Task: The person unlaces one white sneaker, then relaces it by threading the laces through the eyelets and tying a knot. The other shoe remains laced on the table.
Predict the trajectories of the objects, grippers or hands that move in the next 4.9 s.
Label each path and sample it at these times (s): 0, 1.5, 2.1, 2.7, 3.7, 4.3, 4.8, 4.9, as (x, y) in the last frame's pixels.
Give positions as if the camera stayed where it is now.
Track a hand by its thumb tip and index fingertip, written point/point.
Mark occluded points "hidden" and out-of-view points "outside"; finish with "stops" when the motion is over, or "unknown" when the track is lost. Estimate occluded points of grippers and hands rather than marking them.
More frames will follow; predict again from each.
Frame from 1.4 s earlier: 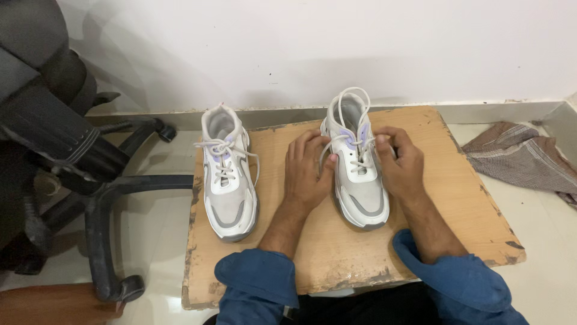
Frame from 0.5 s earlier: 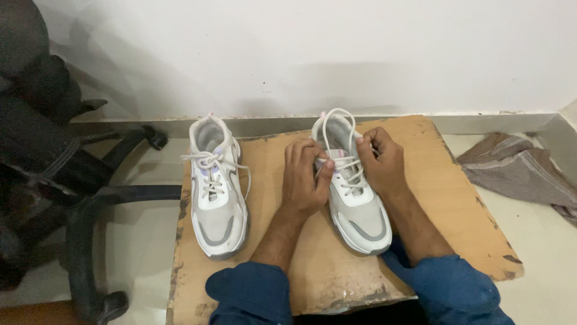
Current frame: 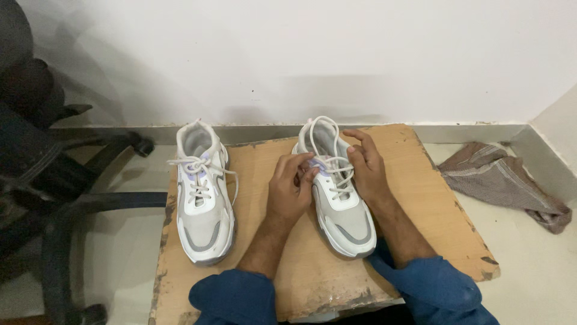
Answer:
white shoelace: (334, 168) (336, 172) (332, 175) (332, 174) (336, 179) (329, 182) (327, 175) (326, 174)
left hand: (317, 170)/(311, 153) (328, 177)/(321, 154) (314, 174)/(315, 156) (304, 181)/(313, 168) (319, 174)/(313, 162) (313, 166)/(307, 167) (311, 176)/(313, 161) (311, 171)/(320, 162)
right hand: (350, 150)/(346, 133) (376, 140)/(371, 135) (330, 163)/(332, 145) (338, 157)/(334, 150) (365, 154)/(359, 150) (330, 166)/(331, 157) (336, 163)/(335, 157) (336, 165)/(334, 159)

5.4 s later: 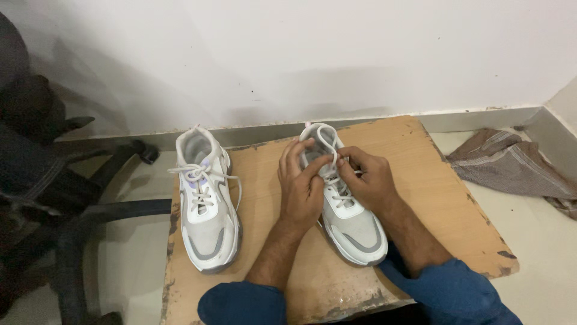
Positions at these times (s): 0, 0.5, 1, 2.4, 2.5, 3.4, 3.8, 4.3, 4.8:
left hand: (314, 177)/(330, 159) (314, 175)/(322, 146) (313, 172)/(316, 141) (306, 179)/(318, 143) (307, 179)/(321, 147) (312, 167)/(305, 138) (305, 161)/(303, 155) (329, 181)/(317, 151) (322, 179)/(318, 149)
right hand: (339, 161)/(338, 155) (336, 161)/(334, 154) (336, 160)/(331, 153) (345, 131)/(344, 122) (350, 129)/(350, 122) (344, 142)/(346, 133) (341, 142)/(353, 124) (348, 138)/(341, 134) (352, 160)/(337, 160)

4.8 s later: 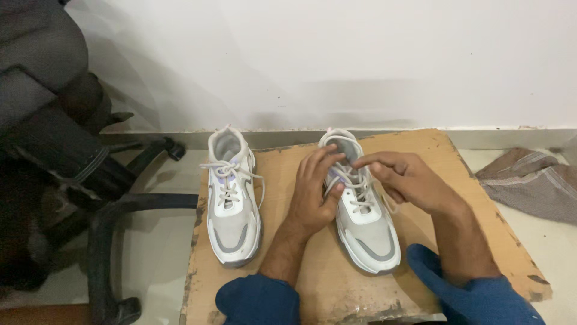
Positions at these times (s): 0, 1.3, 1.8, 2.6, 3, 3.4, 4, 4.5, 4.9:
left hand: (343, 186)/(341, 157) (342, 187)/(334, 173) (344, 184)/(333, 172) (333, 178)/(326, 175) (330, 178)/(328, 174) (345, 182)/(343, 164) (341, 178)/(335, 166) (314, 180)/(325, 164) (340, 178)/(340, 157)
right hand: (374, 169)/(358, 169) (367, 161)/(366, 156) (386, 146)/(377, 141) (366, 158)/(363, 160) (368, 157)/(365, 160) (377, 155)/(374, 153) (405, 150)/(393, 139) (364, 158)/(366, 154) (373, 153)/(372, 165)

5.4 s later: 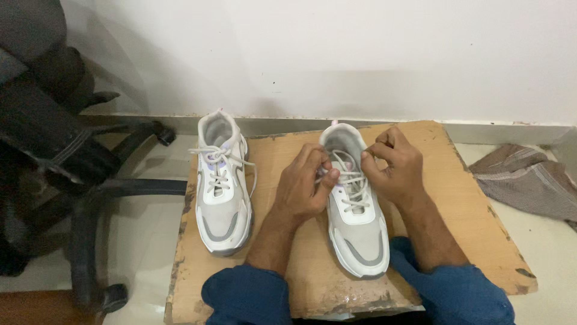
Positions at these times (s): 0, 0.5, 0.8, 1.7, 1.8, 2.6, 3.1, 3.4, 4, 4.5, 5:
white and grey sneaker: (354, 202) (353, 202) (354, 204) (351, 201) (352, 202) (353, 202) (352, 202) (354, 204) (355, 202) (341, 199) (332, 197)
white shoelace: (352, 180) (349, 179) (349, 180) (350, 179) (351, 179) (353, 179) (350, 179) (353, 180) (353, 179) (335, 175) (334, 176)
left hand: (337, 170)/(329, 162) (322, 174)/(331, 167) (322, 175)/(335, 175) (337, 174)/(335, 169) (338, 174)/(336, 169) (332, 175)/(336, 162) (319, 176)/(327, 165) (328, 178)/(328, 151) (339, 177)/(336, 162) (327, 167)/(321, 157) (317, 162)/(309, 153)
right hand: (365, 152)/(367, 151) (372, 152)/(368, 159) (372, 154)/(367, 161) (368, 153)/(361, 158) (368, 151)/(362, 157) (375, 161)/(365, 163) (376, 160)/(366, 164) (371, 158)/(366, 163) (374, 160)/(367, 163) (339, 175)/(347, 172) (357, 172)/(367, 176)

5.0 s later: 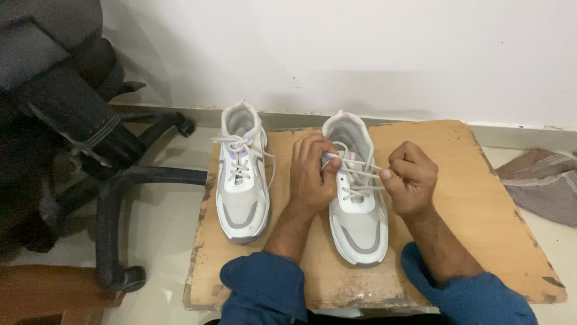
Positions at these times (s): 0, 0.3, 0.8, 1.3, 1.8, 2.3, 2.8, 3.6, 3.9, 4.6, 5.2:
white shoelace: (357, 172) (353, 166) (352, 163) (349, 162) (345, 160) (350, 164) (353, 164) (357, 165) (367, 164) (369, 165) (369, 172)
left hand: (341, 158)/(333, 149) (341, 155)/(334, 145) (344, 154)/(336, 143) (339, 153)/(337, 146) (330, 154)/(335, 148) (329, 168)/(338, 148) (324, 166)/(335, 149) (323, 165)/(335, 148) (323, 164)/(336, 149) (325, 165)/(338, 149) (327, 165)/(340, 149)
right hand: (381, 169)/(391, 174) (370, 162)/(374, 169) (356, 167)/(365, 163) (341, 177)/(355, 171) (348, 172)/(344, 161) (342, 182)/(347, 166) (372, 156)/(364, 149) (367, 168)/(377, 168) (459, 145)/(442, 169) (494, 120)/(471, 146) (436, 130)/(436, 147)

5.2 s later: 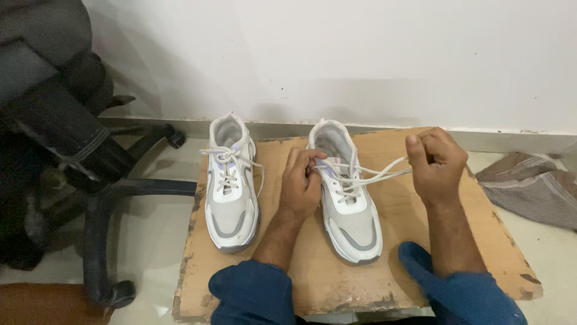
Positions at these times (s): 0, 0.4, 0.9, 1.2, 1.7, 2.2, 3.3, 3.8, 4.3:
left hand: (312, 172)/(324, 156) (312, 171)/(323, 153) (312, 173)/(323, 154) (309, 171)/(318, 153) (316, 173)/(332, 155) (306, 165)/(313, 158) (315, 161)/(313, 156) (269, 145)/(261, 143) (330, 167)/(332, 156)
right hand: (413, 136)/(414, 153) (364, 167)/(363, 163) (364, 169)/(369, 172) (366, 163)/(369, 168) (486, 119)/(470, 129) (366, 176)/(367, 161) (365, 159)/(354, 142) (367, 153)/(358, 142) (362, 153)/(356, 142)

